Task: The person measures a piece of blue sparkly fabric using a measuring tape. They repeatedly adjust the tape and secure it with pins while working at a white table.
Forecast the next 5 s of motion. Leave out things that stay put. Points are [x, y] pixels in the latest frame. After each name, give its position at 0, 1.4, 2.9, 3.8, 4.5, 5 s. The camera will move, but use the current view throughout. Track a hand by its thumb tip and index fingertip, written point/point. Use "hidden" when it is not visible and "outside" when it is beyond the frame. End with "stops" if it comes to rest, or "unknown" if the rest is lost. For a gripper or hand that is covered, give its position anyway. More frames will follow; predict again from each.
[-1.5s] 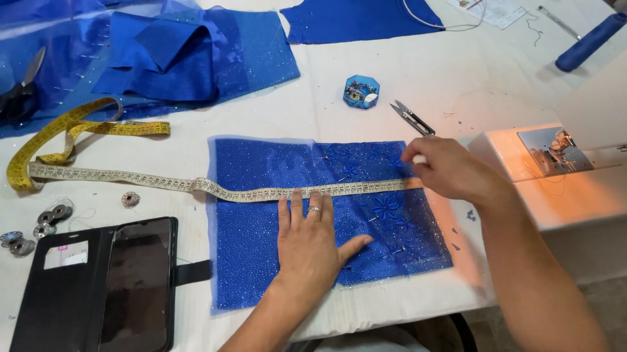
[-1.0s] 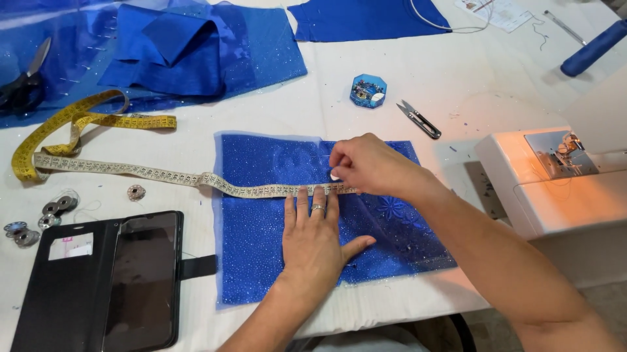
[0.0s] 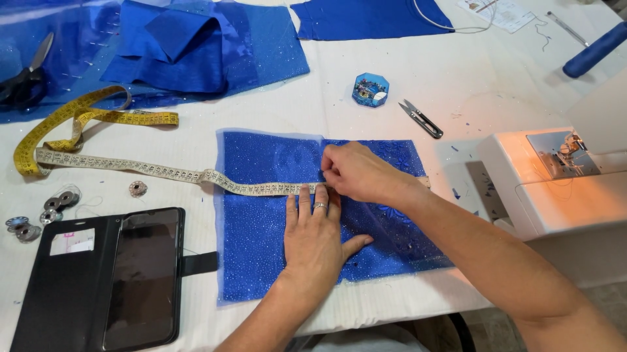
white and yellow measuring tape: [208, 176] [209, 175] [212, 174] [219, 203] stops
left hand: [372, 238]/[331, 188] [378, 276]/[347, 199] [312, 189]/[302, 177] [311, 219]/[307, 211] [310, 213]/[310, 206] [309, 212]/[311, 204]
right hand: [330, 173]/[328, 178] [327, 188]/[331, 190] [436, 147]/[433, 151] [434, 203]/[440, 212] [440, 201]/[440, 209] [439, 208]/[441, 209]

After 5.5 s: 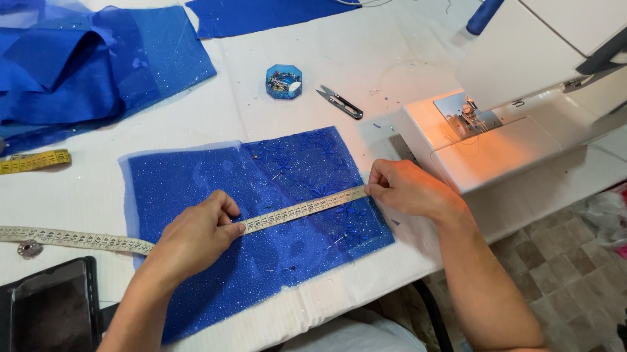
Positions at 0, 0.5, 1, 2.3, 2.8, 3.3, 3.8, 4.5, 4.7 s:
white and yellow measuring tape: [129, 244] [128, 245] [127, 247] [149, 254] [142, 254] stops
small white tailor's chalk: hidden hidden hidden [375, 180] [316, 178] [261, 209] [257, 216] [256, 218] hidden
left hand: [235, 228]/[237, 218] [234, 230]/[232, 221] [233, 229]/[222, 224] [338, 269]/[298, 219] [345, 283]/[306, 222] [348, 290]/[304, 221] [349, 291]/[310, 225] stops
right hand: [371, 192]/[374, 192] [370, 191]/[377, 194] [369, 192]/[379, 195] [383, 175]/[381, 176] [316, 191]/[314, 177] [261, 209]/[260, 211] [259, 209]/[261, 219] [261, 211]/[263, 222] [262, 221]/[266, 232]

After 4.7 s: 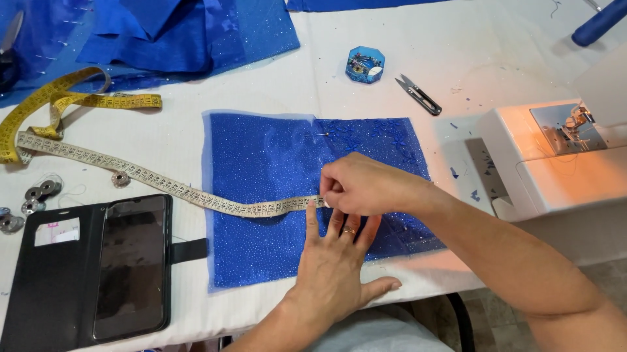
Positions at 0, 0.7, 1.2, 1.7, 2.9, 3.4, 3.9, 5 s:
white and yellow measuring tape: [213, 202] [212, 202] [213, 201] [210, 201] [214, 211] [220, 211] [219, 210] [224, 239]
left hand: [399, 282]/[374, 210] [399, 289]/[376, 217] [399, 289]/[376, 217] [403, 281]/[384, 210] [287, 231]/[294, 221] [294, 233]/[298, 226] [291, 235]/[294, 226] [210, 227]/[173, 230]
right hand: [330, 195]/[330, 206] [330, 201]/[333, 213] [331, 202]/[334, 214] [429, 154]/[406, 148] [447, 203]/[447, 209] [449, 203]/[448, 210] [446, 213]/[447, 215] [446, 213]/[446, 219]

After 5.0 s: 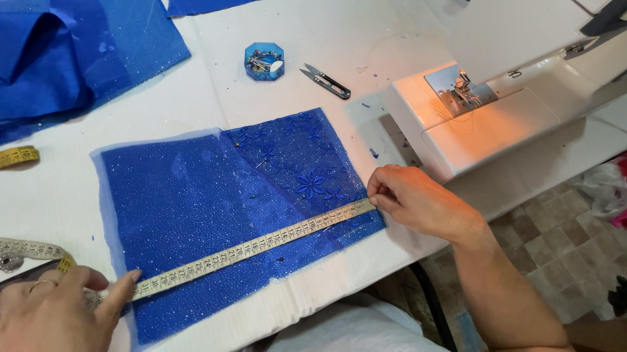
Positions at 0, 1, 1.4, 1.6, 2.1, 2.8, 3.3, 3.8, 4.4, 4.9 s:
white and yellow measuring tape: [142, 289] [133, 292] [127, 294] [130, 294] [136, 293] [135, 298] [164, 283] [137, 294] [139, 294] [134, 295]
small white tailor's chalk: hidden hidden [329, 189] [287, 214] [253, 235] [295, 194] hidden hidden hidden [266, 235]
left hand: [135, 275]/[93, 291] [347, 322]/[317, 246] [349, 327]/[318, 249] [349, 326]/[319, 249] [347, 327]/[316, 252] [345, 326]/[312, 252] [346, 327]/[308, 251] [361, 320]/[329, 238] [355, 314]/[310, 241] [354, 316]/[311, 243]
right hand: [373, 198]/[375, 203] [372, 199]/[376, 204] [329, 195]/[318, 198] [286, 223]/[276, 209] [253, 234]/[252, 237] [297, 197]/[289, 195] [408, 216]/[376, 205] [397, 222]/[372, 204] [408, 221]/[379, 200] [273, 236]/[266, 235]

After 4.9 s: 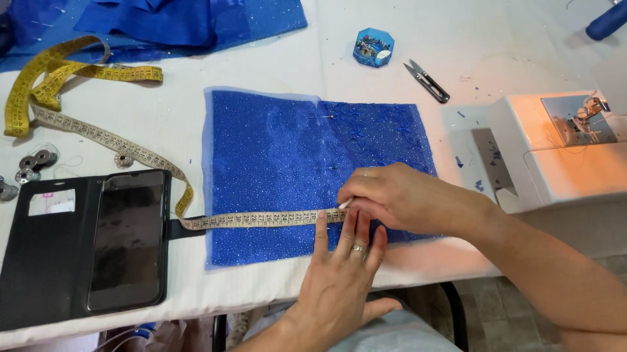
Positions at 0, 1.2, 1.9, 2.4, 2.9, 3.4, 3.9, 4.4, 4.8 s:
white and yellow measuring tape: [213, 222] [211, 222] [212, 221] [213, 220] [211, 222] [221, 223] [219, 231] [229, 219] [227, 219]
small white tailor's chalk: [345, 204] hidden hidden hidden hidden [464, 190] [474, 212] [489, 226] [482, 226]
left hand: [403, 309]/[381, 226] [397, 313]/[383, 229] [387, 319]/[394, 239] [387, 318]/[391, 240] [387, 320]/[394, 238] [383, 278]/[363, 216] [303, 231]/[292, 216] [294, 236]/[296, 227] [296, 238]/[298, 232]
right hand: [354, 207]/[343, 205] [350, 213]/[346, 215] [355, 227]/[333, 229] [355, 230]/[337, 231] [351, 225]/[335, 227] [480, 189]/[472, 184] [440, 215]/[447, 211] [457, 220]/[456, 228] [452, 221]/[454, 229]

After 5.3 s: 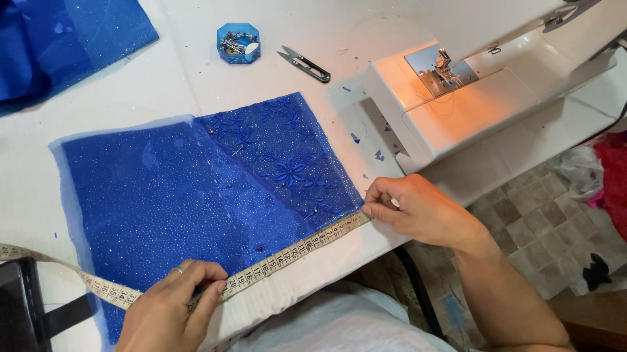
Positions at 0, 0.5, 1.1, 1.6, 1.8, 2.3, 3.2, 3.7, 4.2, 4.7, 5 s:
white and yellow measuring tape: [113, 292] [114, 294] [115, 291] [100, 307] [110, 298] [106, 298] [106, 298] [107, 297] [106, 299] [104, 300] [100, 303]
small white tailor's chalk: [395, 202] [412, 214] [413, 225] [414, 234] [414, 233] [415, 230] hidden hidden hidden hidden hidden
left hand: [216, 287]/[223, 282] [219, 289]/[223, 280] [219, 288]/[224, 280] [213, 284]/[201, 276] [250, 325]/[264, 299] [308, 332]/[293, 272] [314, 332]/[294, 274] [314, 334]/[295, 275] [316, 333]/[295, 276] stops
right hand: [366, 209]/[373, 214] [375, 219]/[374, 217] [379, 228]/[369, 217] [383, 227]/[374, 216] [383, 229]/[373, 216] [383, 229]/[375, 219] [272, 253]/[263, 265] [266, 262]/[271, 261] [260, 267]/[271, 263] [260, 265]/[262, 264] [266, 249]/[256, 253]

